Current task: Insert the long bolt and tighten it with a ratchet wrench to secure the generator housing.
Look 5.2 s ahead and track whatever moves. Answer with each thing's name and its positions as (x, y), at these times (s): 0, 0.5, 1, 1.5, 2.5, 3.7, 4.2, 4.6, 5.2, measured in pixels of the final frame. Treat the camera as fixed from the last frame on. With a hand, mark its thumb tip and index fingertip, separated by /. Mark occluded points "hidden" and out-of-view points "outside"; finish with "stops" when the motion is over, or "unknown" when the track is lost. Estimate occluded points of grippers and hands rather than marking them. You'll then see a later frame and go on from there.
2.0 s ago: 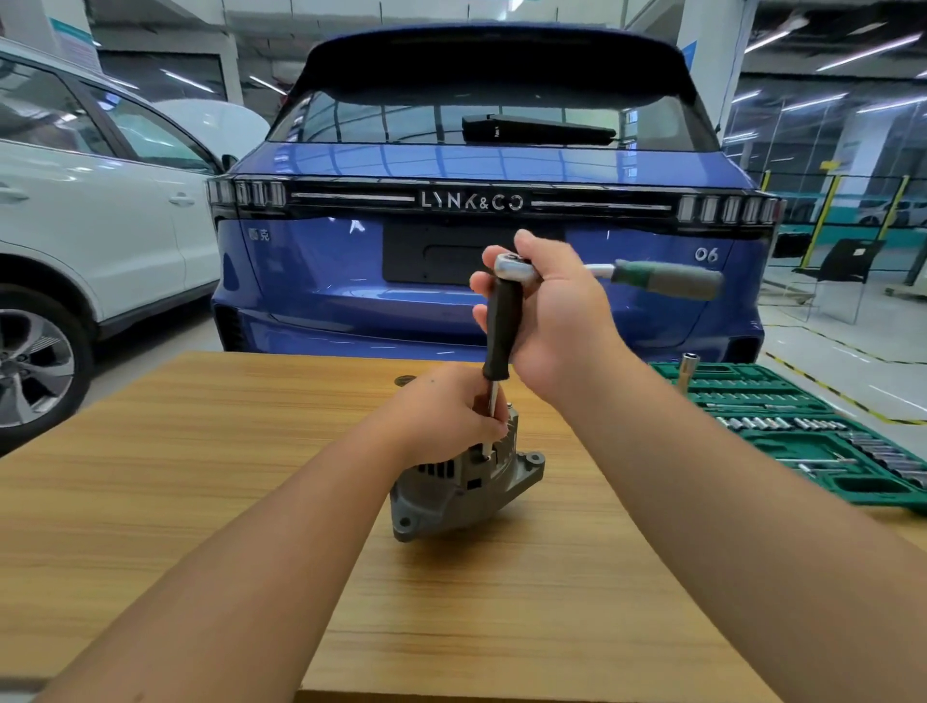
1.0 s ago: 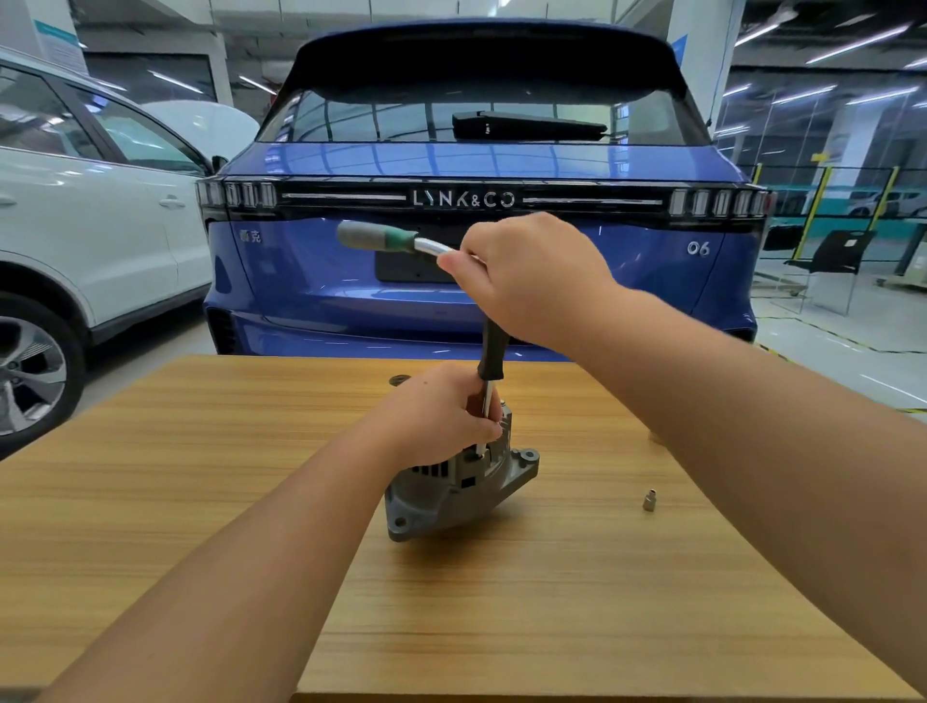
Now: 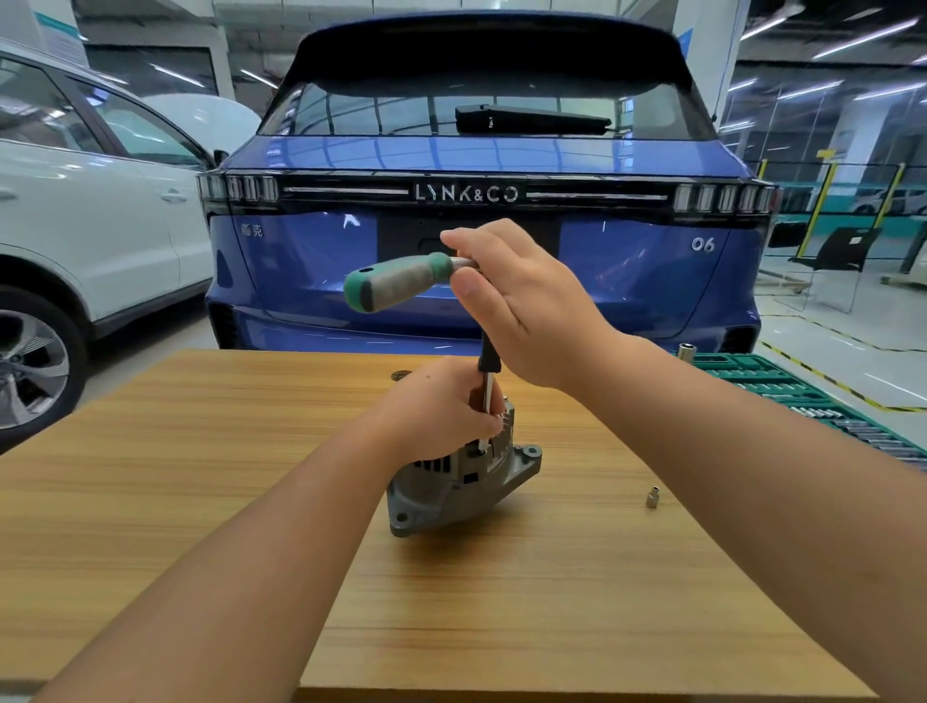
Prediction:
green-handled ratchet wrench with black socket driver: (455, 265) (447, 243) (589, 262) (455, 273) (590, 263) (440, 242) (580, 261) (465, 277) (451, 255)
right hand: (457, 268)/(449, 236) (461, 252)/(479, 279) (514, 232)/(510, 237) (457, 277)/(449, 233) (501, 233)/(487, 236) (454, 253)/(454, 281) (520, 227)/(503, 232) (451, 275)/(443, 247) (466, 259)/(470, 292)

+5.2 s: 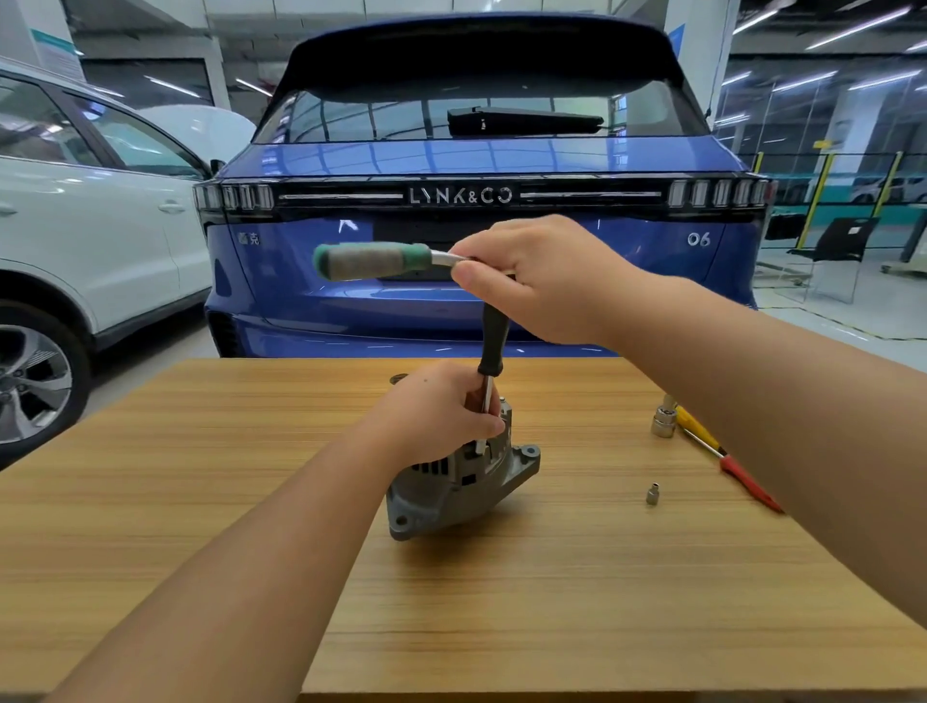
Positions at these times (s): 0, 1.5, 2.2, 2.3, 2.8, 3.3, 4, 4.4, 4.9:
green-handled ratchet wrench with black socket driver: (442, 259) (459, 279) (486, 257) (496, 261) (463, 280) (429, 270) (500, 264) (468, 285) (451, 273)
right hand: (457, 263)/(462, 296) (471, 273)/(441, 257) (459, 252)/(449, 257) (471, 242)/(461, 247) (466, 277)/(444, 256) (445, 265)/(436, 278) (468, 241)/(467, 245) (480, 279)/(462, 282) (460, 273)/(433, 253)

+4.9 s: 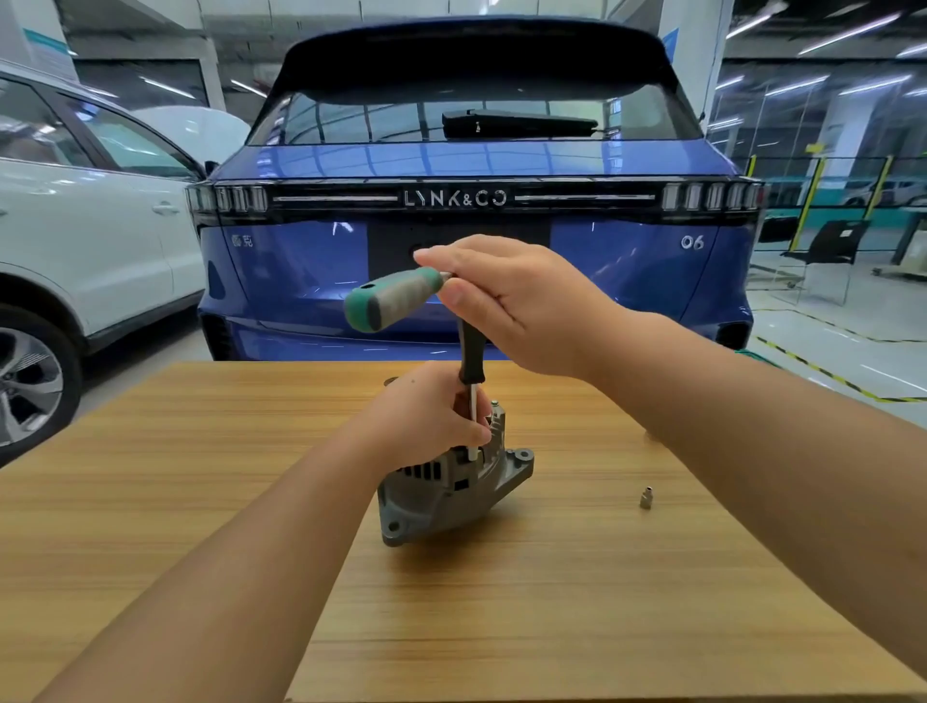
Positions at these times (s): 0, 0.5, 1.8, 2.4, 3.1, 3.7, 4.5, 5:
green-handled ratchet wrench with black socket driver: (440, 277) (437, 249) (545, 260) (543, 264) (514, 267) (572, 262) (556, 269) (490, 273)
left hand: (493, 432)/(491, 419) (491, 430)/(488, 424) (495, 433)/(489, 412) (497, 427)/(493, 411) (502, 423)/(498, 410) (500, 422)/(499, 414) (487, 423)/(479, 416) (485, 412)/(482, 394)
right hand: (449, 277)/(423, 256) (433, 250)/(428, 265) (508, 243)/(456, 267) (489, 269)/(481, 255) (485, 256)/(492, 271) (509, 256)/(504, 248) (469, 273)/(469, 240) (487, 244)/(459, 232)

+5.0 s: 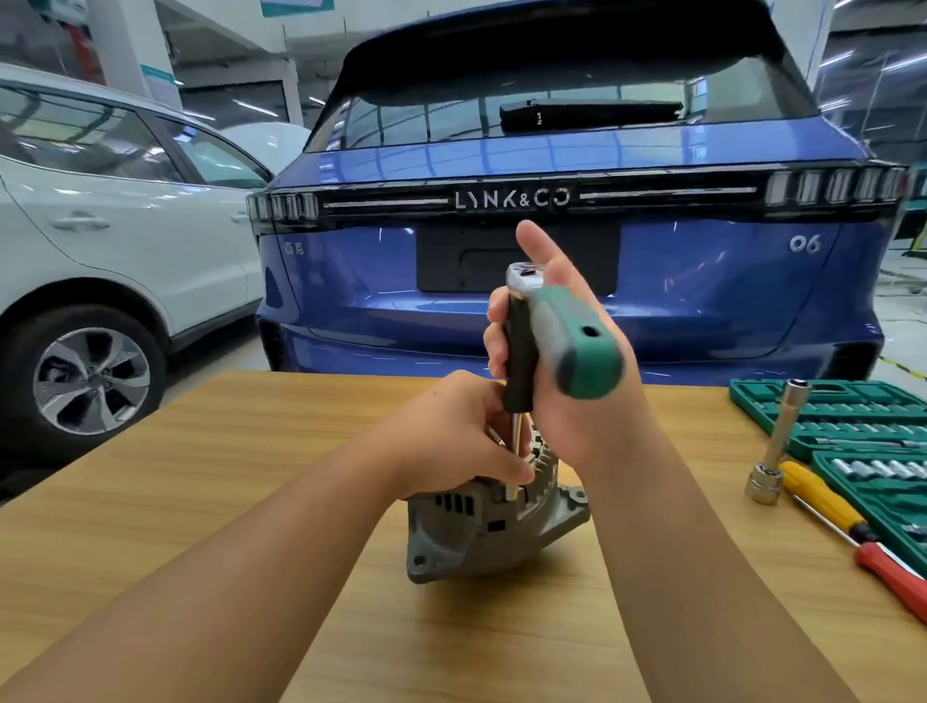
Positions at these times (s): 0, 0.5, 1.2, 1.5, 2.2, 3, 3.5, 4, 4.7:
green-handled ratchet wrench with black socket driver: (542, 296) (558, 296) (601, 289) (567, 301) (544, 307) (534, 312) (604, 263) (560, 313) (554, 313)
right hand: (537, 258)/(501, 240) (496, 298)/(502, 237) (486, 301)/(502, 243) (535, 281)/(488, 233) (508, 307)/(510, 236) (524, 305)/(508, 236) (495, 301)/(510, 266) (547, 269)/(502, 252) (531, 305)/(521, 245)

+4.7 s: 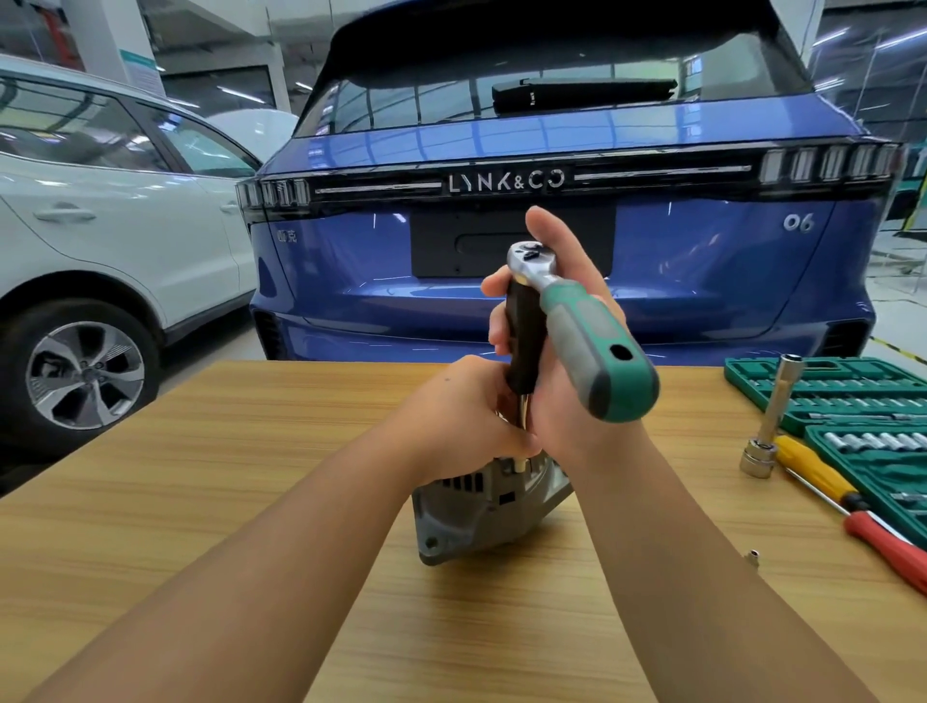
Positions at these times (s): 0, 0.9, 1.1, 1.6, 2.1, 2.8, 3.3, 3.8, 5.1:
green-handled ratchet wrench with black socket driver: (552, 287) (569, 283) (511, 230) (555, 287) (584, 233) (495, 232) (566, 278) (524, 230) (615, 273)
left hand: (538, 443)/(530, 415) (534, 441)/(528, 428) (544, 443)/(543, 428) (534, 439)/(530, 418) (534, 438)/(536, 431) (544, 439)/(549, 424) (541, 437)/(539, 432) (544, 441)/(549, 430) (538, 439)/(538, 431)
right hand: (529, 281)/(519, 219) (558, 248)/(509, 219) (510, 258)/(511, 277) (522, 283)/(517, 216) (490, 285)/(501, 243) (510, 252)/(505, 269) (495, 288)/(508, 229) (508, 255)/(512, 267) (490, 284)/(506, 227)

